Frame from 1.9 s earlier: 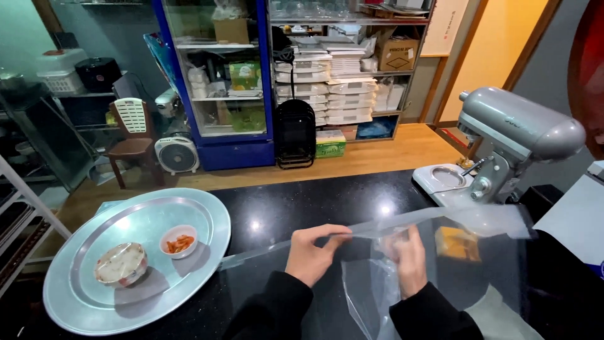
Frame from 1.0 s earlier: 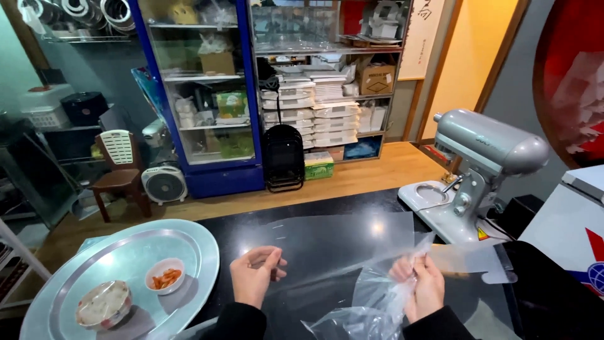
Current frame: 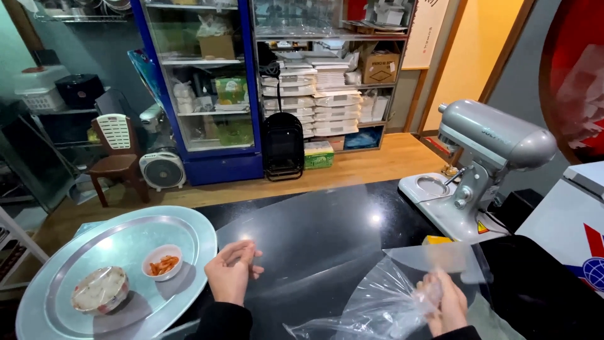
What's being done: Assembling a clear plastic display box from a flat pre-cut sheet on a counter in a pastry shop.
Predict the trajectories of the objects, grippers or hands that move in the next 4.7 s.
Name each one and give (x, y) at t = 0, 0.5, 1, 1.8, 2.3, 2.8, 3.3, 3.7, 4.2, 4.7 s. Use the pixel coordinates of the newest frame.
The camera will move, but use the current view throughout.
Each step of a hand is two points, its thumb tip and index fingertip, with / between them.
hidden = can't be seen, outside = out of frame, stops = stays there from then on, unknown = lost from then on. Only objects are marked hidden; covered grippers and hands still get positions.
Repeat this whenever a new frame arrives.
clear pre-cut plastic box sheet: (316, 260) (328, 271) (353, 268) (358, 290) (343, 334) (349, 339) (350, 338) outside stops
thin crinkly protective film: (377, 304) (366, 291) (383, 322) (383, 322) (383, 322) outside outside outside outside outside
left hand: (255, 245)/(256, 244) (297, 245)/(303, 243) (316, 255)/(325, 241) (329, 273)/(343, 263) (348, 316)/(356, 308) (337, 321)/(356, 305) (334, 317)/(358, 302) (326, 312)/(357, 304) stops
right hand: (434, 269)/(429, 277) (388, 257)/(388, 249) (341, 266)/(333, 241) (390, 194)/(382, 200) (372, 303)/(371, 307) (368, 310)/(377, 311) (379, 299)/(385, 303) (384, 310)/(387, 311) (393, 304)/(391, 312) (393, 298)/(390, 305)

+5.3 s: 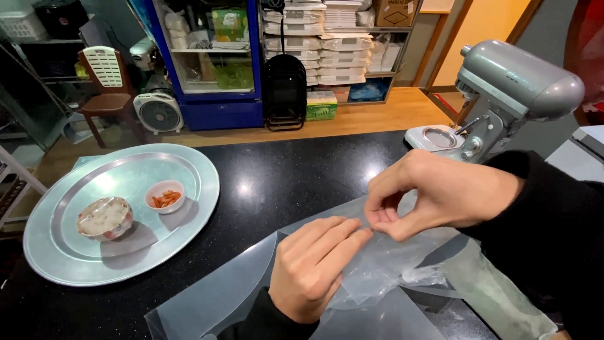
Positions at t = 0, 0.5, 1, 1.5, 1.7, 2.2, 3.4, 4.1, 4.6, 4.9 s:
thin crinkly protective film: (382, 269) (385, 264) (383, 264) (384, 264) (383, 264) (383, 263) (383, 261) (380, 257) (381, 264) (378, 267)
left hand: (336, 246)/(365, 233) (340, 241)/(366, 235) (341, 241)/(364, 234) (341, 241)/(366, 235) (337, 240)/(364, 235) (327, 240)/(362, 233) (344, 239)/(361, 237) (338, 239)/(361, 234) (351, 237)/(364, 241) (350, 238)/(362, 243)
right hand: (391, 227)/(389, 232) (386, 241)/(392, 243) (391, 236)/(388, 242) (383, 244)/(382, 243) (386, 244)/(389, 246) (383, 241)/(388, 241) (389, 243)/(382, 246) (392, 248)/(370, 242) (383, 249)/(392, 253) (388, 249)/(393, 252)

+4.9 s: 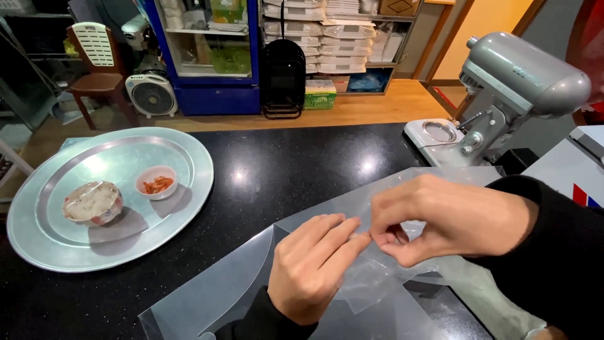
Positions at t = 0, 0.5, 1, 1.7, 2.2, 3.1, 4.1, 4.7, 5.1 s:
clear pre-cut plastic box sheet: (344, 264) (344, 266) (346, 265) (346, 259) (355, 263) (355, 262) (361, 261) (356, 255) (359, 254)
thin crinkly protective film: (385, 267) (388, 264) (383, 268) (402, 265) (409, 269) (410, 273) (421, 253) (421, 244) (424, 243)
left hand: (352, 233)/(363, 238) (355, 236)/(367, 235) (355, 233)/(365, 238) (382, 252)/(372, 248) (380, 249)/(377, 252) (379, 263)/(380, 261) (383, 275)/(384, 269) (364, 281)/(385, 274) (372, 278)/(387, 282)
right hand: (389, 245)/(395, 249) (390, 246)/(394, 245) (387, 247)/(404, 252) (395, 238)/(394, 245) (404, 257)/(390, 261) (387, 259)/(394, 267) (412, 258)/(411, 276) (413, 258)/(406, 271) (415, 260)/(406, 268)

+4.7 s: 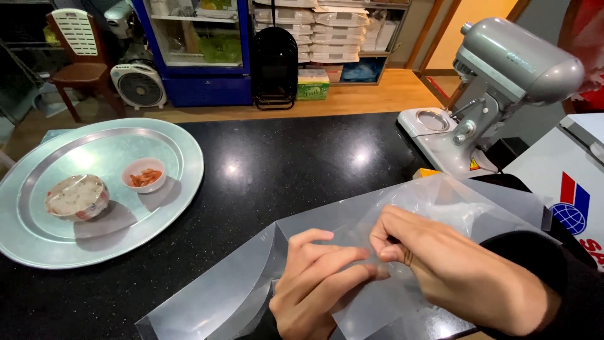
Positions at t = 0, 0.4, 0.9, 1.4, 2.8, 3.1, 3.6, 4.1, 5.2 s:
clear pre-cut plastic box sheet: (349, 250) (352, 248) (354, 244) (337, 183) (355, 150) (383, 129) (383, 114) (398, 106) (381, 54)
thin crinkly protective film: (415, 236) (418, 235) (421, 237) (387, 217) (404, 196) (414, 183) (396, 165) (405, 168) (426, 92)
left hand: (358, 277)/(380, 268) (366, 273)/(381, 277) (369, 266)/(377, 257) (315, 134)/(320, 135) (235, 109)/(235, 114) (227, 106)/(205, 85) (286, 108)/(283, 16) (385, 34)/outside (336, 37)/outside
right hand: (407, 250)/(401, 264) (409, 252)/(401, 261) (391, 229)/(396, 237) (462, 208)/(472, 207) (425, 181)/(422, 174) (463, 145)/(447, 148) (456, 94)/(455, 94) (438, 47)/(421, 48) (445, 68)/(449, 49)

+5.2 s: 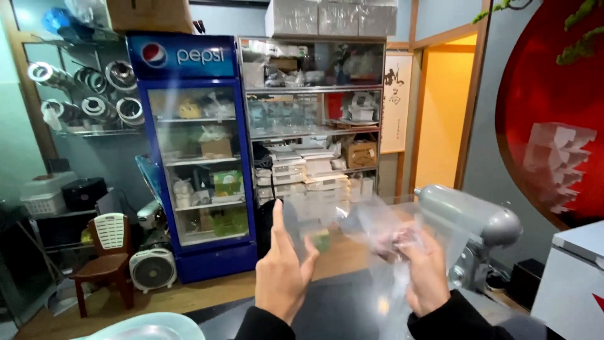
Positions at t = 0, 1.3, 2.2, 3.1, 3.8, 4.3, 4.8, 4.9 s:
clear pre-cut plastic box sheet: (344, 246) (328, 267) (308, 300) (316, 315) (316, 315) (330, 319) (330, 313) (330, 313)
thin crinkly protective film: (387, 264) (416, 287) (360, 316) (375, 335) outside (368, 338) (381, 332) (384, 336)
left hand: (311, 241)/(278, 204) (263, 264)/(241, 262) (299, 237)/(299, 238) (272, 240)/(272, 247) (254, 266)/(237, 242) (325, 272)/(324, 279) (297, 271)/(301, 283) (293, 269)/(298, 283)
right hand: (394, 245)/(391, 233) (422, 263)/(429, 265) (359, 276)/(348, 281) outside/(393, 296) (381, 291)/(385, 302) (345, 282)/(348, 285) (393, 303)/(383, 303) (412, 305)/(405, 297)

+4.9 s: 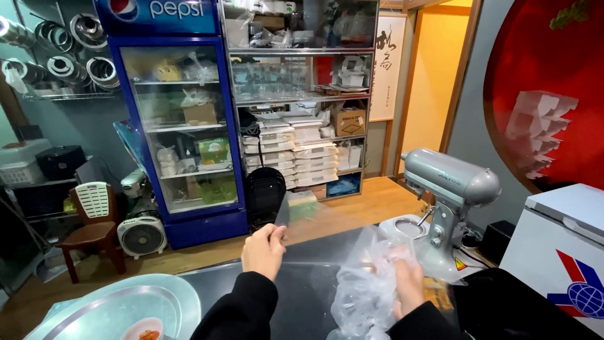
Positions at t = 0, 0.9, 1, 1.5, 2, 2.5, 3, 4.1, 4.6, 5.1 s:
clear pre-cut plastic box sheet: (316, 269) (303, 273) (303, 283) (304, 330) outside outside outside outside hidden hidden
thin crinkly protective film: (366, 288) (402, 302) (403, 319) outside outside (381, 299) outside hidden hidden hidden
left hand: (280, 229)/(286, 242) (240, 236)/(248, 245) (252, 232)/(256, 242) (268, 256)/(275, 263) (260, 286)/(259, 279) (398, 298)/(389, 292) outside unknown
right hand: (393, 260)/(387, 253) (449, 280)/(405, 273) (434, 295)/(422, 290) (513, 333)/outside outside (405, 297)/(383, 288) outside unknown

